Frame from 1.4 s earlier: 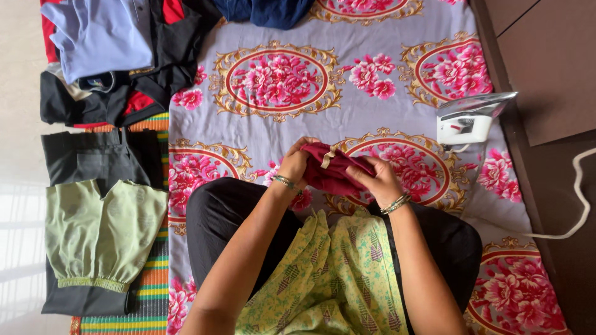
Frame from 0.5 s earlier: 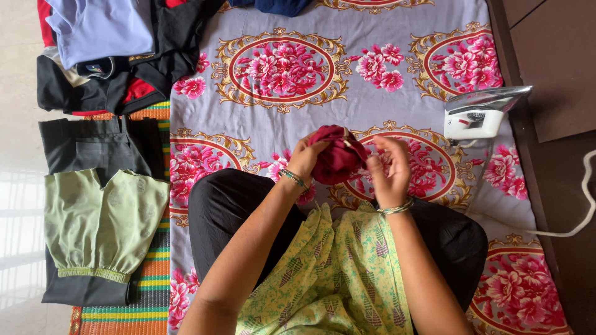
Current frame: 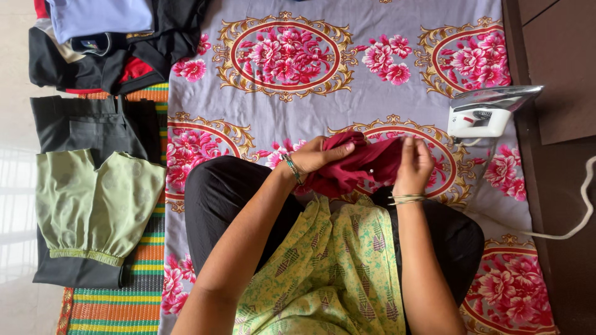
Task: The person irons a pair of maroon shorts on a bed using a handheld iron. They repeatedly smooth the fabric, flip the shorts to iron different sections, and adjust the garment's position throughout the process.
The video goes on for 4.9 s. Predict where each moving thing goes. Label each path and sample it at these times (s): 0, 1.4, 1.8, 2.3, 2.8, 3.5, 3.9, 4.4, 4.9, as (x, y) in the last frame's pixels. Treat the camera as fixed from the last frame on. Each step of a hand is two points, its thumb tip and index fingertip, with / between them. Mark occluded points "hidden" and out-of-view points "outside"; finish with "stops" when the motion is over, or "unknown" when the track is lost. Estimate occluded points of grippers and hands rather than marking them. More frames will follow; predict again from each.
maroon shorts: (355, 165) (348, 157) (345, 164) (353, 160) (355, 161) (347, 149) (357, 148) (372, 161) (364, 180)
left hand: (348, 144)/(350, 152) (334, 156)/(327, 134) (330, 139)/(333, 129) (331, 145)/(326, 138) (343, 152)/(340, 138) (338, 135)/(341, 142) (326, 129)/(329, 134) (335, 134)/(339, 132) (352, 157)/(344, 150)
right hand: (410, 138)/(405, 136) (367, 154)/(370, 154) (357, 158)/(363, 144) (378, 154)/(385, 139) (379, 143)/(377, 140) (401, 144)/(399, 133) (410, 155)/(413, 153) (425, 156)/(436, 147) (381, 148)/(378, 138)

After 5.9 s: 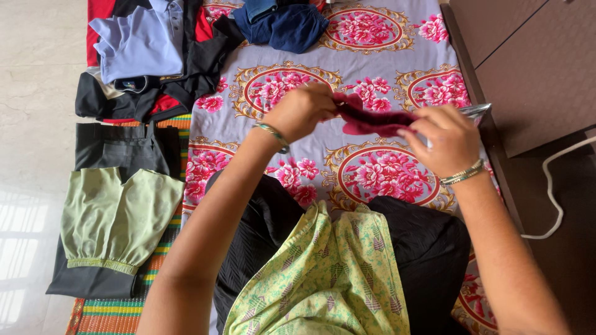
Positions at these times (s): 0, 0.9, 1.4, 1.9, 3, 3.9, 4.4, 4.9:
maroon shorts: (374, 119) (351, 128) (349, 139) (340, 140) (338, 142) (338, 129) stops
left hand: (326, 116)/(329, 112) (289, 116)/(289, 87) (305, 157)/(296, 147) (332, 157)/(325, 146) (331, 181)/(348, 165) (300, 112)/(299, 108) (346, 165)/(345, 153) (345, 163)/(350, 159)
right hand: (400, 134)/(409, 127) (401, 133)/(398, 122) (353, 177)/(355, 163) (378, 172)/(383, 165) (379, 188)/(380, 182) (370, 110)/(378, 98) (386, 164)/(389, 151) (387, 160)/(385, 156)

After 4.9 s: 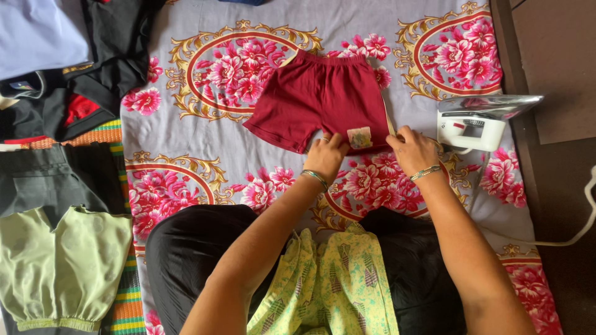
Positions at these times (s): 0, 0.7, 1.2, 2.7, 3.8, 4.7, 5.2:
white electric iron: (479, 122) (479, 122) (476, 124) (346, 142) (387, 104) (386, 151) (381, 102)
left hand: (336, 156)/(343, 148) (332, 143)/(336, 135) (322, 118)/(328, 112) (314, 152)/(323, 121) (326, 168)/(344, 138) (329, 169)/(339, 144) (332, 175)/(342, 150)
right hand: (395, 146)/(392, 141) (366, 167)/(379, 133) (435, 154)/(466, 149) (344, 125)/(365, 127) (388, 80)/(410, 85) (386, 132)/(408, 137) (378, 79)/(399, 84)

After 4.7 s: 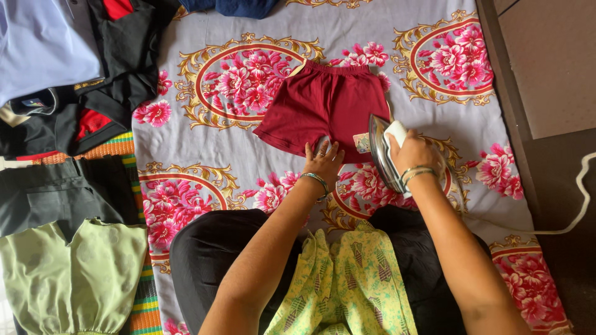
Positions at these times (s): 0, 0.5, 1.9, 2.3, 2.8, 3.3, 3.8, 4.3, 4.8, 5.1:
maroon shorts: (326, 110) (326, 110) (330, 112) (329, 109) (337, 114) (332, 122) (322, 152) (301, 151) (321, 160) (355, 162)
white electric iron: (391, 154) (382, 107) (464, 117) stops
left hand: (335, 173)/(343, 149) (338, 179)/(346, 155) (315, 154)/(318, 142) (307, 156)/(308, 137) (317, 171)/(319, 163) (305, 158)/(308, 148) (332, 139)/(332, 135) (314, 137)/(311, 128) (324, 120)/(316, 118) (316, 147)/(304, 147)
right hand: (389, 136)/(409, 140) (378, 86)/(397, 90) (454, 123)/(474, 120) (397, 153)/(418, 155) (404, 151)/(416, 151) (394, 158)/(398, 159) (363, 156)/(369, 143) (338, 185)/(332, 164) (374, 170)/(377, 165) (449, 170)/(454, 163)

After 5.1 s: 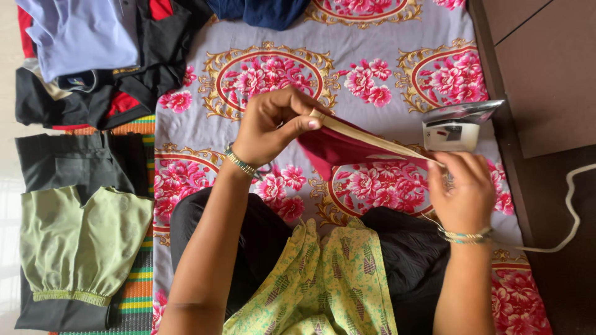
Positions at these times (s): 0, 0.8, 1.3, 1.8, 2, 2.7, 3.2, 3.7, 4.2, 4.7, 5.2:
maroon shorts: (352, 147) (360, 86) (348, 121) (347, 120) (342, 119) stops
white electric iron: (456, 127) (456, 127) (456, 127) (456, 127) (455, 132) (364, 160) (344, 156) (340, 154) (339, 144) (339, 147) (337, 129)
left hand: (318, 121)/(309, 121) (317, 99)/(323, 94) (301, 156)/(312, 153) (319, 171)/(329, 157) (338, 195)/(354, 169) (296, 150)/(292, 142) (300, 157)/(296, 152) (298, 159)/(295, 154) (300, 154)/(295, 149) (300, 124)/(295, 123) (308, 133)/(292, 118)
right hand: (432, 162)/(437, 156) (424, 134)/(420, 126) (401, 175)/(394, 170) (421, 171)/(418, 170) (436, 159)/(459, 157) (358, 159)/(372, 152) (337, 164)/(354, 156) (330, 164)/(349, 153) (328, 149)/(348, 143) (324, 159)/(347, 151) (325, 135)/(347, 126)

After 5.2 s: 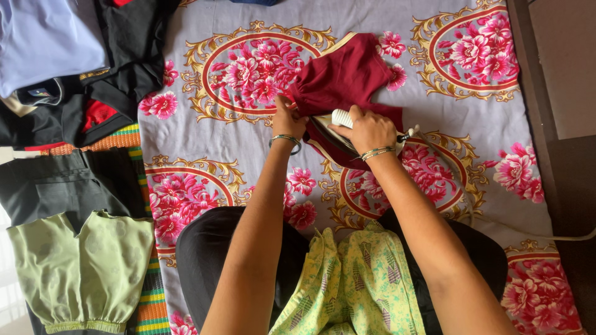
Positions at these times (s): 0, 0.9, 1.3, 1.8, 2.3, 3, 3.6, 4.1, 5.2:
maroon shorts: (345, 93) (346, 93) (346, 92) (345, 95) (347, 99) (351, 89) (351, 94) (330, 97) (370, 160)
white electric iron: (350, 130) (350, 145) (355, 125) (384, 122) (408, 127) (364, 171) (448, 151) (510, 103) (573, 167)
left hand: (307, 119)/(288, 102) (302, 143)/(291, 118) (302, 144)/(289, 117) (307, 142)/(297, 113) (310, 135)/(294, 123) (307, 119)/(295, 118) (314, 130)/(304, 124) (273, 112)/(267, 92) (373, 208)/(366, 190)
right hand: (331, 126)/(357, 113) (331, 142)/(356, 129) (334, 122)/(359, 106) (361, 112)/(392, 103) (385, 118)/(414, 110) (337, 165)/(360, 149) (421, 133)/(450, 138) (495, 114)/(515, 109) (366, 155)/(398, 135)

